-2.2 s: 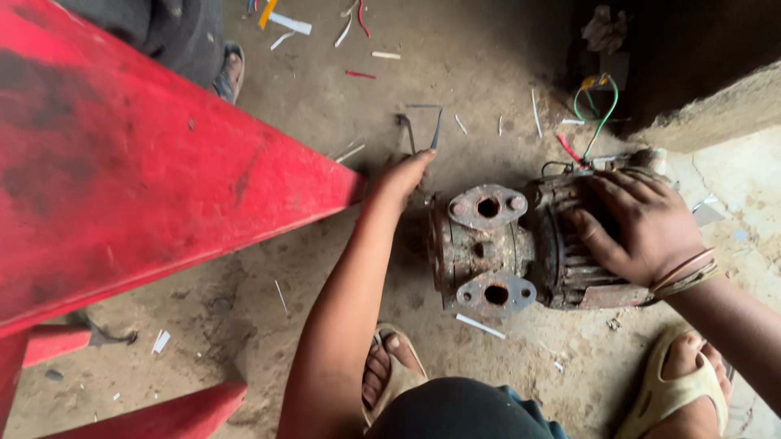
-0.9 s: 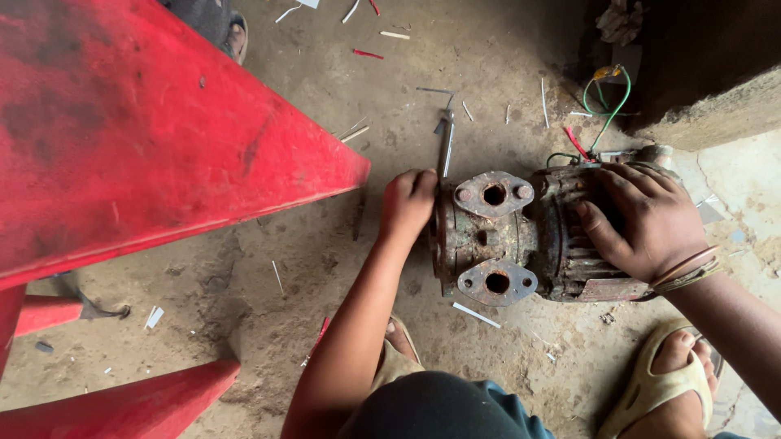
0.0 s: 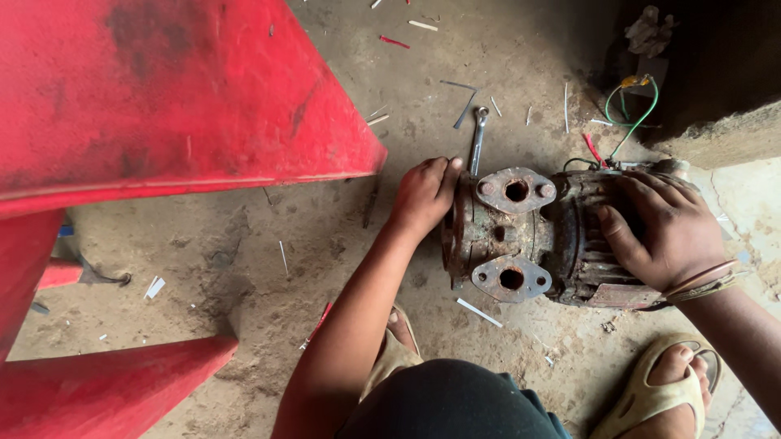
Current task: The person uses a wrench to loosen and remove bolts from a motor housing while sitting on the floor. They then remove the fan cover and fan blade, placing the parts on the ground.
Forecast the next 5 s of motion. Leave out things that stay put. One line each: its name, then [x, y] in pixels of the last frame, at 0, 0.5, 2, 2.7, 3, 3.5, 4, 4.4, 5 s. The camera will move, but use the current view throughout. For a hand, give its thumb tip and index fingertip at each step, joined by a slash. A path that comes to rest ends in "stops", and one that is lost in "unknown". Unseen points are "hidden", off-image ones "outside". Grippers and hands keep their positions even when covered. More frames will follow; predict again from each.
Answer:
silver ring wrench: [475, 159] [477, 158] [418, 213] [441, 244] [432, 245] [438, 250] [425, 212] [470, 146] [501, 175]
left hand: [458, 162]/[448, 173] [458, 159]/[446, 177] [435, 190]/[420, 198] [464, 223]/[444, 237] [457, 243]/[438, 236] [444, 253]/[445, 241] [476, 194]/[449, 180] [455, 112]/[442, 120] [450, 174]/[453, 180]

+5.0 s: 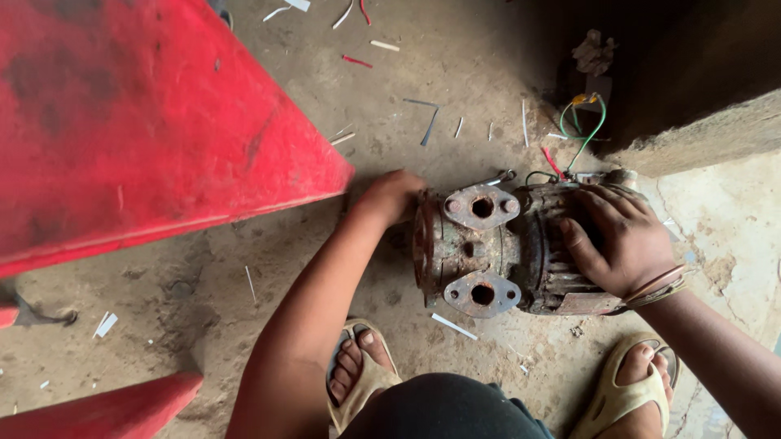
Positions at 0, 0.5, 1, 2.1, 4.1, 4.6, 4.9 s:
silver ring wrench: [470, 189] [401, 149] [388, 241] [413, 264] [407, 130] [388, 123] [375, 154]
left hand: [421, 189]/[423, 195] [402, 191]/[405, 181] [411, 194]/[404, 206] [419, 230]/[422, 216] outside unknown

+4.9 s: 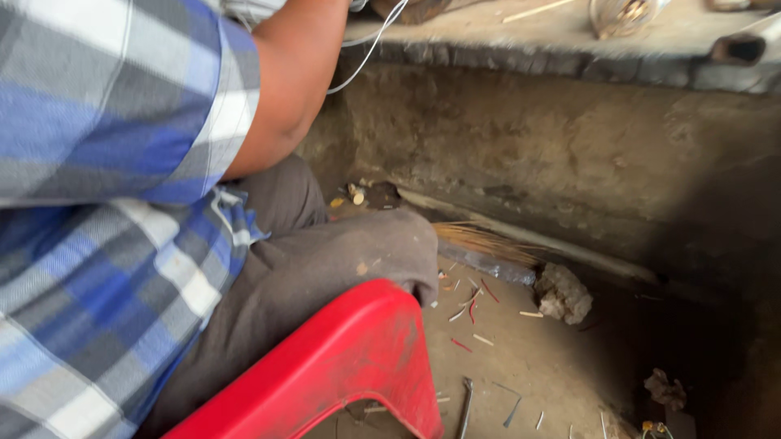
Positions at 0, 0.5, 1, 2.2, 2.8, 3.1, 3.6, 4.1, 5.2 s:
silver ring wrench: [465, 415] outside stops
left hand: [454, 282]/[454, 280] outside outside outside outside outside outside outside outside

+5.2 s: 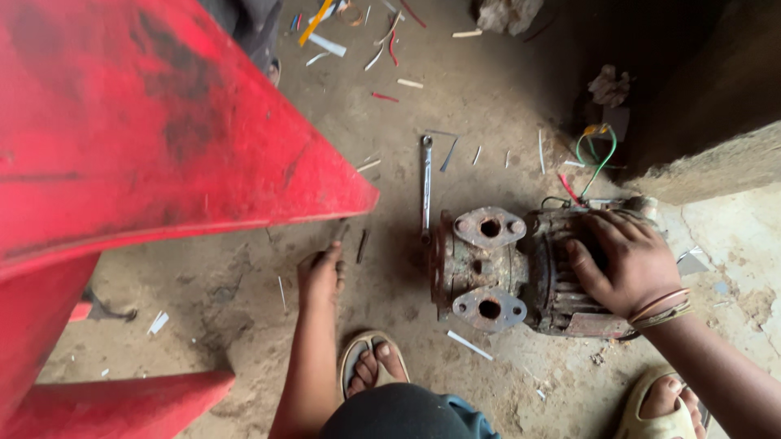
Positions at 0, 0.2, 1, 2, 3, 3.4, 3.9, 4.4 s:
rusty pump motor: [538, 271] [538, 271] [538, 271] [530, 305] [639, 341] [625, 341] [615, 323] [604, 310]
left hand: [341, 241]/[342, 257] [336, 244]/[331, 258] [430, 245]/[436, 243] [407, 280]/[421, 283] [560, 313]/[552, 295] [528, 289]/[535, 276] [523, 280]/[526, 259] [552, 250]/[531, 283]
right hand: [576, 251]/[586, 218] [575, 249]/[587, 217] [576, 249]/[587, 218] [455, 315]/[488, 267] [702, 290]/[710, 247] [699, 300]/[701, 271] [686, 279]/[692, 256] [681, 271]/[689, 250]

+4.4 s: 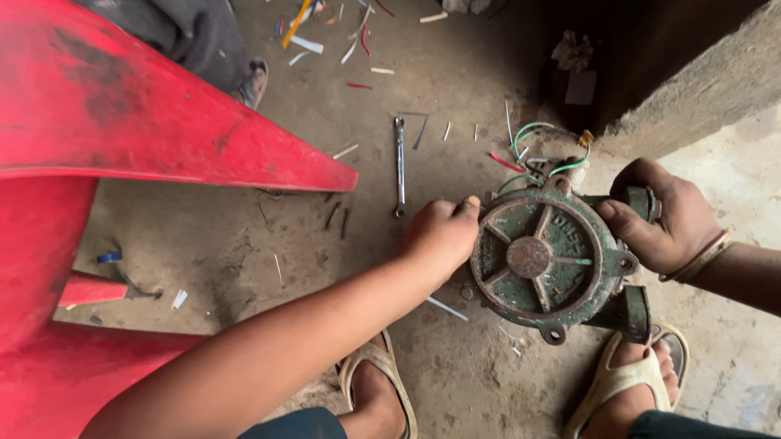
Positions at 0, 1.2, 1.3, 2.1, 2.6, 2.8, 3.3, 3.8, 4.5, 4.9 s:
rusty pump motor: [543, 256] [543, 255] [546, 255] [544, 245] stops
long rusty bolt: [473, 210] [474, 208] [470, 205] [470, 200] [475, 196] stops
left hand: [481, 200]/[468, 233] [476, 196]/[463, 209] [475, 190]/[464, 218] [472, 183]/[461, 211] [465, 202]/[463, 196] [479, 179]/[461, 195] [467, 208]/[466, 204] [479, 197]/[468, 187] [481, 191]/[465, 191] [469, 206]/[465, 199]
right hand: [607, 213]/[622, 195] [600, 210]/[619, 195] [601, 208]/[619, 192] [598, 199]/[617, 181] [598, 190]/[618, 178] stops

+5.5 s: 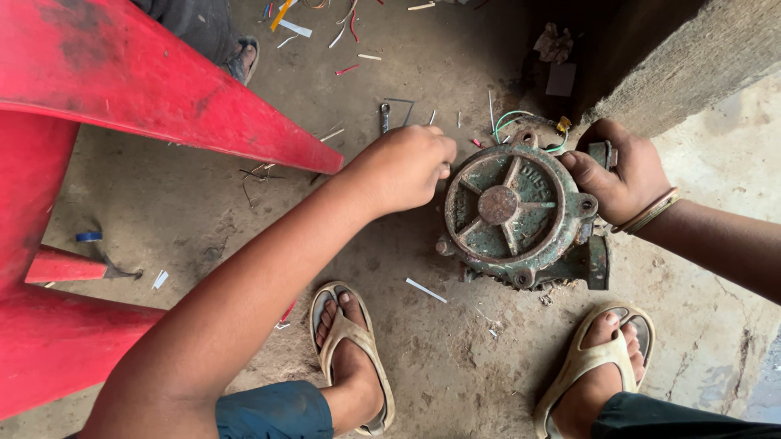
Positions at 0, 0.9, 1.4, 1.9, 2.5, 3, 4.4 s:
long rusty bolt: [447, 167] [444, 169] [441, 167] [444, 166] [445, 168] [414, 180] [315, 180]
left hand: [440, 173]/[439, 172] [440, 175]/[443, 159] [446, 174]/[443, 164] [443, 169]/[444, 157] [447, 164]/[429, 163] [403, 156]/[378, 169] [446, 259]/[441, 248]

